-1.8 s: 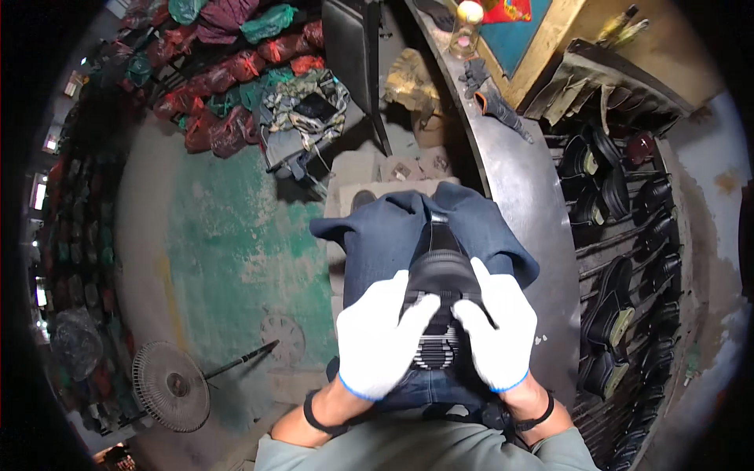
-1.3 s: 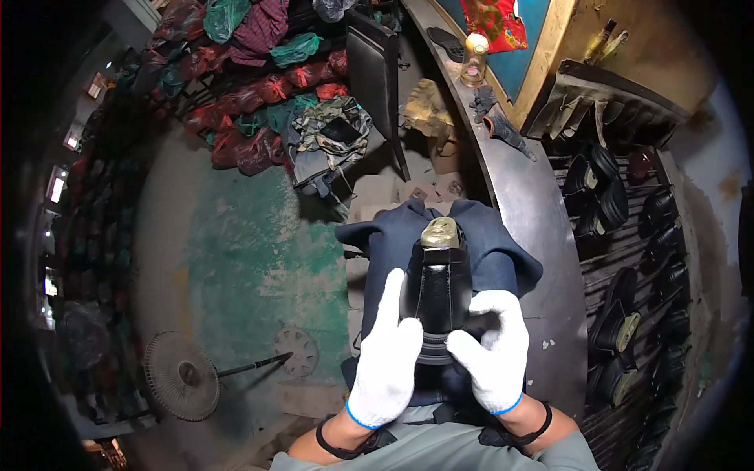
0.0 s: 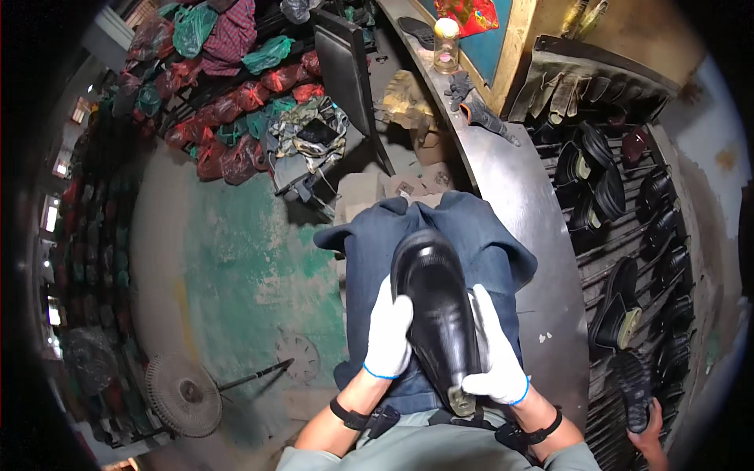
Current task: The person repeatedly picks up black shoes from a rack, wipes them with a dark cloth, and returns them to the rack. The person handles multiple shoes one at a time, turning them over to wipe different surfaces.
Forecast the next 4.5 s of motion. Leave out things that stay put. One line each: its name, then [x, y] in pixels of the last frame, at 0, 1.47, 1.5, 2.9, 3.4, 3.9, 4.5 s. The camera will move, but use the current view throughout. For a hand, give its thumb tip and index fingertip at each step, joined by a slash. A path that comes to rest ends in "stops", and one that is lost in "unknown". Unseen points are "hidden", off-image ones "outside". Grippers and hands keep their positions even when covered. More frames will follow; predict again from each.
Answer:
black leather shoe on a last: [437, 313] [607, 312] [610, 305] [621, 283] stops
black shoe upper on a last: [586, 215] [586, 215] [586, 215] [597, 243] [621, 265] [551, 280] [440, 310]
black rubber sole: [610, 192] [610, 192] [610, 192] [419, 316] [420, 313] [428, 245] [407, 245]
left hand: [408, 299]/[410, 270] [506, 310]/[513, 286] [508, 323]/[516, 292] [437, 321]/[432, 276] [410, 255]/[426, 221] [387, 211]/[430, 171] [363, 253]/[426, 191]
right hand: [454, 387]/[476, 286] [616, 320]/[623, 293] [619, 308]/[628, 283] [586, 236]/[613, 230] [630, 294]/[616, 263] [534, 355]/[538, 292] [443, 395]/[487, 314]

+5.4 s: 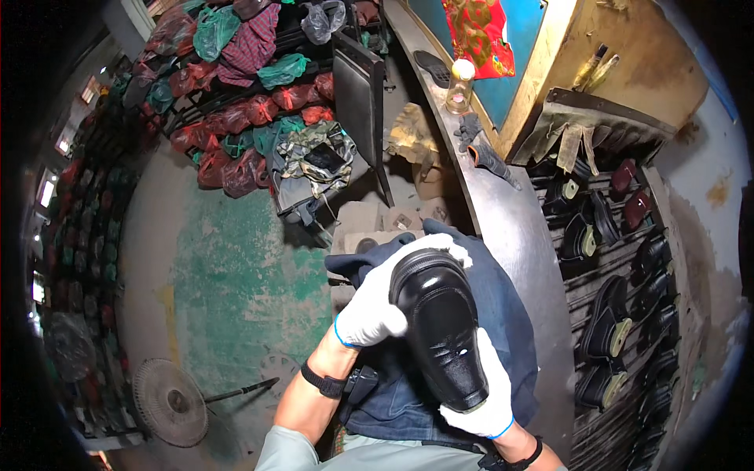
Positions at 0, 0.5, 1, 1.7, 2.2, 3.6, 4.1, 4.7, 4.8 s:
black shoe upper on a last: [445, 332] [460, 303] [444, 304] [438, 292] [433, 298] [463, 365] [479, 363] [452, 353] [452, 352]
black rubber sole: [406, 288] [457, 286] [464, 342] [451, 359] [433, 341] [424, 360] [436, 351] [420, 361] [420, 361]
left hand: [422, 321]/[450, 244] [447, 403]/[486, 361] [435, 399]/[455, 386] [428, 347]/[419, 311] [422, 325]/[411, 303] [461, 439]/[479, 401] [403, 301]/[426, 277] [410, 330]/[397, 291] [407, 328]/[395, 289]
right hand: [438, 407]/[475, 338] [446, 357]/[449, 299] [466, 362]/[453, 335] [457, 346]/[459, 309] [451, 324]/[463, 291] [514, 360]/[469, 360] [535, 373]/[488, 347] [486, 393]/[463, 329] [482, 392]/[463, 329]

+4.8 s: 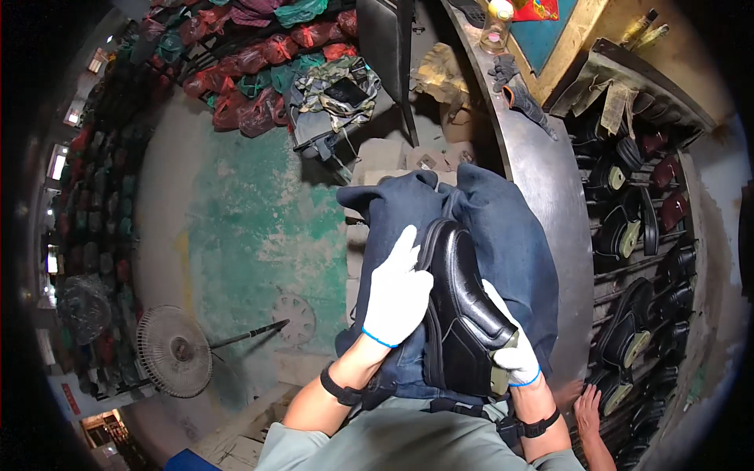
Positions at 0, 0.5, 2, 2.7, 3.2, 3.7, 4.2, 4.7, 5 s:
black shoe upper on a last: [468, 310] [475, 304] [620, 342] [653, 309] [640, 300] [640, 311] stops
black rubber sole: [432, 313] [439, 307] [589, 321] [618, 310] [614, 298] [615, 300] [617, 304] [620, 311] [620, 311]
black shoe upper on a last: [617, 233] [617, 233] [617, 233] [617, 233] [617, 233] [614, 258] [629, 283] [567, 266] [489, 289]
black rubber sole: [648, 220] [648, 220] [648, 220] [648, 249] [475, 282] [463, 293] [473, 297] [476, 226] [446, 236]
left hand: [422, 278]/[412, 232] [437, 245]/[444, 227] [593, 313]/[603, 276] [618, 299]/[623, 293] [472, 275]/[466, 230] [460, 231]/[468, 206] [485, 249]/[499, 218] [476, 178]/[507, 149] [443, 211]/[485, 175]
right hand: [496, 363]/[483, 285] [492, 359]/[487, 284] [601, 358]/[602, 356] [624, 308]/[648, 298] [635, 311]/[649, 305] [608, 256]/[617, 250] [636, 329]/[620, 278] [535, 361]/[562, 286] [474, 377]/[525, 295]

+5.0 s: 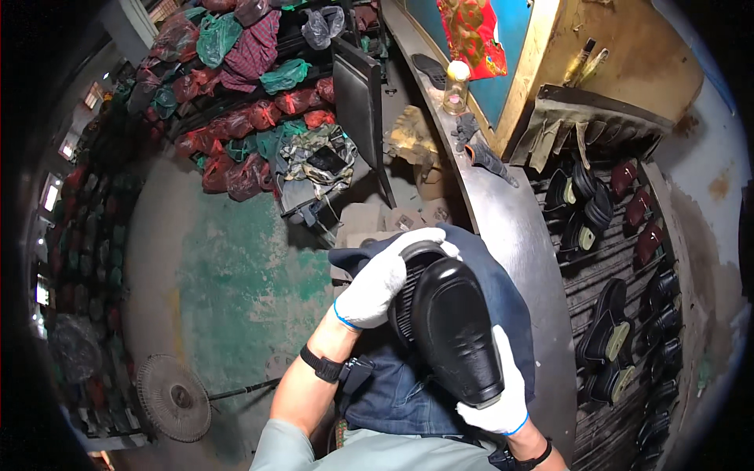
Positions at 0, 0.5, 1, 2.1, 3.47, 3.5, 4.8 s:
black shoe upper on a last: [457, 330] [443, 326] [432, 322] [417, 328] [415, 321] [408, 337] [407, 362]
black rubber sole: [412, 288] [411, 274] [410, 267] [421, 380] [399, 374] [392, 392] [441, 358]
left hand: [403, 268]/[441, 233] [411, 286]/[445, 235] [432, 328]/[456, 235] [427, 425]/[443, 407] [417, 386]/[374, 324] [423, 400]/[367, 327] [369, 323]/[417, 327]
right hand: [454, 409]/[494, 331] [446, 406]/[479, 332] [434, 378]/[468, 313] [440, 435]/[420, 410] [423, 387]/[436, 350] [424, 399]/[435, 366] [448, 327]/[436, 316]

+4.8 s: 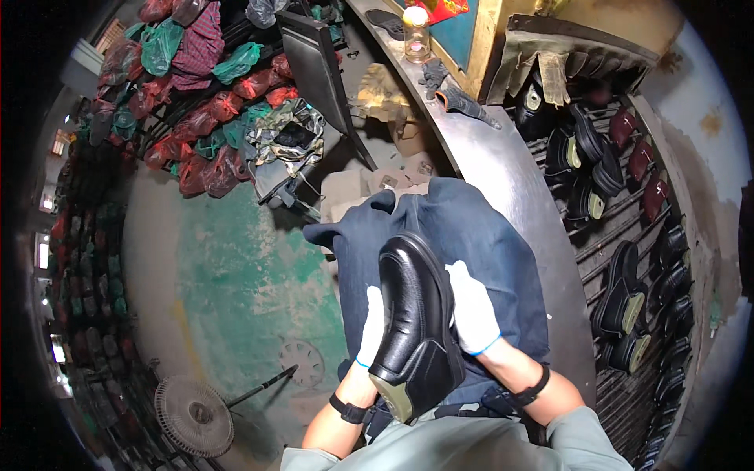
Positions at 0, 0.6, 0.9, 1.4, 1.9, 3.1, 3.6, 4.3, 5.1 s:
black shoe upper on a last: [412, 324] [419, 327] [431, 335] [440, 326] [562, 323] [614, 277] stops
black rubber sole: [448, 312] [453, 311] [388, 277] [394, 322] [521, 311] [595, 280] stops
black shoe upper on a last: [586, 203] [586, 203] [586, 203] [586, 203] [586, 203] [586, 203] [603, 215] [521, 281] [465, 309]
black rubber sole: [607, 171] [607, 171] [607, 171] [607, 171] [607, 171] [484, 283] [437, 306] [429, 307] [408, 278]
left hand: [366, 289]/[417, 284] [374, 293]/[416, 290] [407, 313]/[401, 280] [391, 254]/[411, 237] [470, 235]/[490, 239] [477, 277]/[483, 260] [420, 255]/[417, 221] [405, 220]/[435, 204] [366, 229]/[411, 206]
right hand: [448, 278]/[434, 269] [442, 270]/[421, 253] [406, 325]/[417, 229] [475, 398]/[460, 300] [584, 344]/[578, 295] [568, 268]/[596, 251] [605, 226]/[598, 216] [495, 373]/[532, 272] [479, 392]/[517, 295]

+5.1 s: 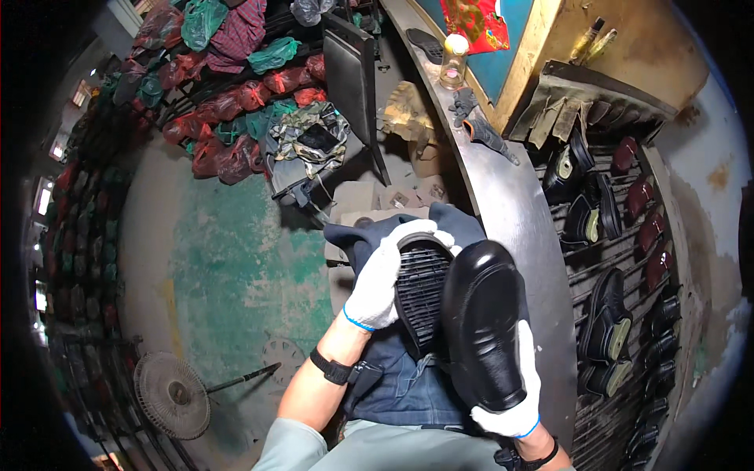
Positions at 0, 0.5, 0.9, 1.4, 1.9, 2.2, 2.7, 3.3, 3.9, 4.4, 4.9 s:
black shoe upper on a last: [484, 326] [453, 340] [447, 337] [452, 328] [427, 274] [445, 307] [426, 266] [426, 251] [425, 269] [467, 316] [461, 314]
black rubber sole: [422, 294] [416, 269] [412, 272] [449, 289] [452, 308] [473, 386] [454, 352] [444, 329] [411, 341] [420, 299] [418, 317]
left hand: [390, 241]/[434, 227] [401, 292]/[442, 236] [398, 297]/[446, 242] [455, 350]/[483, 257] [437, 387]/[455, 376] [443, 396]/[459, 379] [432, 339]/[426, 296] [418, 294]/[392, 268] [468, 358]/[383, 275] [451, 389]/[454, 341] [409, 273]/[419, 252]
right hand: [470, 412]/[518, 325] [451, 417]/[485, 344] [447, 408]/[478, 339] [441, 354]/[458, 286] [457, 277]/[441, 263] [482, 424]/[456, 403] [460, 347]/[453, 304] [454, 298]/[461, 265] [459, 347]/[458, 318] [503, 329]/[464, 312] [479, 385]/[476, 301]

